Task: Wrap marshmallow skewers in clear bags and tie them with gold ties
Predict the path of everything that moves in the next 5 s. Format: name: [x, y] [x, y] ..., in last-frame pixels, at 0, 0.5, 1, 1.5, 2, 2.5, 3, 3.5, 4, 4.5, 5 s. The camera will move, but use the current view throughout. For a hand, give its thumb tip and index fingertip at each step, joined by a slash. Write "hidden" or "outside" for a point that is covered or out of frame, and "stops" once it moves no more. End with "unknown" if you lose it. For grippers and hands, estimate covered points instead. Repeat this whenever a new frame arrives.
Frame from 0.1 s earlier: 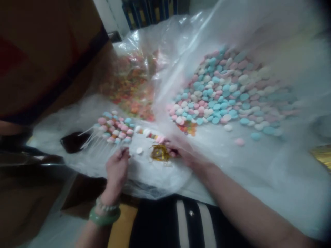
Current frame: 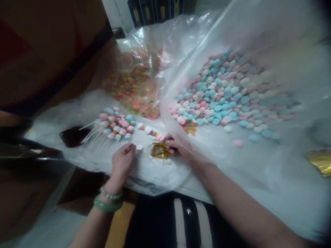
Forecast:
pink and white marshmallow skewer: [153, 133] [143, 146] [139, 154] [139, 162] [142, 159] [141, 157] [144, 155] [139, 153] [138, 144] [144, 139] [148, 155]
small clear bag with pink label: hidden [127, 155] [119, 159] [121, 162] [132, 160] [127, 165] [137, 164] [134, 162] [138, 159] [141, 158] [122, 156]
single white marshmallow: [140, 147] [126, 145] [121, 150] [127, 154] hidden hidden hidden hidden [125, 132] [135, 128] hidden
left hand: [134, 148]/[135, 150] [131, 147]/[129, 145] [126, 150]/[126, 147] [125, 156]/[129, 149] [134, 155]/[135, 151] [121, 154]/[123, 151] [144, 157]/[146, 156] [141, 161]/[142, 161] [135, 154]/[135, 161] [143, 157]/[145, 158] [121, 152]/[121, 157]
right hand: [165, 141]/[165, 143] [160, 152]/[156, 154] [154, 159]/[149, 161] [154, 169]/[149, 171] [152, 164]/[151, 169] [152, 169]/[151, 169] [147, 169]/[148, 167] [147, 166]/[146, 166] [145, 156]/[145, 156] [152, 152]/[150, 152] [161, 168]/[159, 169]

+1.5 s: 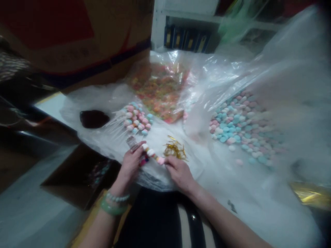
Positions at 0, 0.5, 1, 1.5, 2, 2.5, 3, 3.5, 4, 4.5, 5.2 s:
pink and white marshmallow skewer: [154, 155] [155, 154] [159, 151] [165, 149] [162, 146] [165, 136] [169, 134] [172, 149] [166, 155] [163, 159] [164, 158]
small clear bag with pink label: [138, 151] [146, 153] [142, 156] [157, 156] [155, 152] [163, 150] [164, 149] [142, 146] [141, 145] [148, 148] [149, 148]
single white marshmallow: [143, 145] hidden hidden hidden hidden [156, 124] [163, 123] hidden hidden hidden hidden
left hand: [146, 145]/[145, 142] [149, 148]/[149, 146] [140, 144]/[141, 142] [164, 151]/[165, 151] [164, 152]/[160, 154] [163, 144]/[158, 151] [170, 148]/[167, 151] [141, 142]/[142, 145] [140, 144]/[141, 144] [145, 140]/[147, 144] [154, 146]/[153, 149]
right hand: [166, 165]/[161, 166] [164, 161]/[162, 165] [168, 164]/[166, 164] [166, 161]/[166, 160] [167, 158]/[166, 159] [169, 149]/[168, 149] [174, 148]/[171, 148] [183, 162]/[179, 163] [179, 168]/[175, 170] stops

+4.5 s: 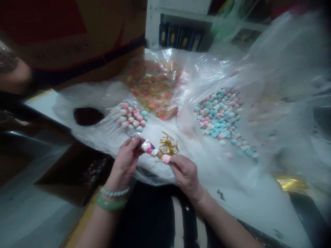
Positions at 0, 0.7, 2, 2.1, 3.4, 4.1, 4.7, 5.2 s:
left hand: [139, 136]/[141, 139] [147, 141]/[147, 144] [149, 141]/[149, 141] [152, 142]/[152, 142] [151, 141]/[154, 146] [147, 137]/[148, 137] [145, 140]/[148, 140] [148, 139]/[150, 141]
right hand: [171, 163]/[164, 163] [170, 162]/[165, 164] [165, 165]/[161, 165] [165, 166]/[163, 165] [168, 163]/[166, 162] stops

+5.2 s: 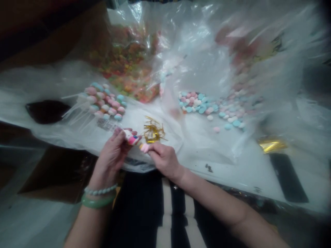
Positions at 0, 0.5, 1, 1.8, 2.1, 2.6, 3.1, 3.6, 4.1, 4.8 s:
left hand: [125, 129]/[128, 131] [124, 128]/[131, 130] [130, 129]/[131, 132] [128, 132]/[127, 132] [125, 132]/[125, 132] [130, 135]/[128, 133] [127, 131]/[130, 132] [127, 132]/[130, 132] [126, 133]/[127, 133] [130, 134]/[130, 134]
right hand: [150, 151]/[143, 152] [148, 151]/[146, 150] [149, 151]/[148, 149] [151, 152]/[148, 150] [152, 151]/[150, 150] [152, 151]/[151, 150] [151, 150]/[145, 152] [149, 150]/[148, 150] stops

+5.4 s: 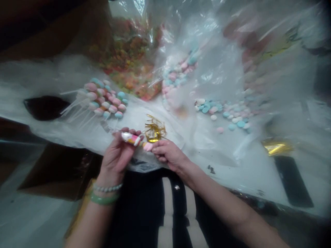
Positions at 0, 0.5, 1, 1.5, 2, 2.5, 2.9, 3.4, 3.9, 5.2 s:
pink and white marshmallow skewer: [138, 141] [139, 142] [138, 142] [139, 142] [138, 139] [132, 141] [136, 141] [139, 140] [137, 143] [130, 135]
small clear bag with pink label: [126, 136] [127, 137] [131, 138] [135, 138] [134, 136] [128, 138] [132, 137] [135, 137] [133, 140] [129, 134]
left hand: [123, 128]/[126, 130] [127, 129]/[130, 133] [127, 129]/[134, 130] [130, 129]/[137, 132] [128, 131]/[135, 132] [121, 128]/[126, 128] [126, 127]/[134, 131] [134, 129]/[138, 132] [133, 130]/[135, 133] [151, 143]/[145, 146]
right hand: [152, 152]/[151, 150] [151, 150]/[151, 149] [151, 149]/[147, 151] [150, 153]/[146, 152] [148, 152]/[143, 150] [147, 153]/[147, 157] [149, 151]/[146, 153] [148, 149]/[150, 149] [147, 153]/[149, 151] [151, 146]/[142, 142]

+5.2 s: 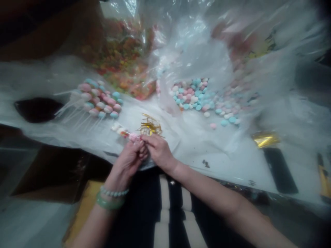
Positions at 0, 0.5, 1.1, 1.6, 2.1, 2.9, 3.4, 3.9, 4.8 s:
pink and white marshmallow skewer: [126, 134] [118, 135] [121, 124] [99, 122] [141, 132] [149, 133] [149, 133] [153, 171] [116, 159]
small clear bag with pink label: [125, 133] [118, 135] [120, 122] [98, 120] [141, 130] [149, 131] [149, 131] [154, 172] [115, 161]
gold twist tie: hidden hidden hidden [148, 138] [144, 141] [140, 144] [139, 143] [135, 142] [124, 139]
left hand: [147, 141]/[141, 144] [138, 135]/[138, 138] [137, 136]/[140, 135] [110, 138]/[108, 140] [143, 143]/[140, 151] [148, 144]/[144, 154] [147, 142]/[146, 150] [142, 164]/[137, 173] [113, 138]/[132, 147]
right hand: [147, 144]/[139, 141] [137, 149]/[132, 143] [140, 142]/[141, 137] [149, 145]/[145, 147] [148, 144]/[144, 145] [147, 147]/[144, 150] [145, 146]/[148, 140] [136, 171]/[144, 171] [121, 139]/[126, 146]

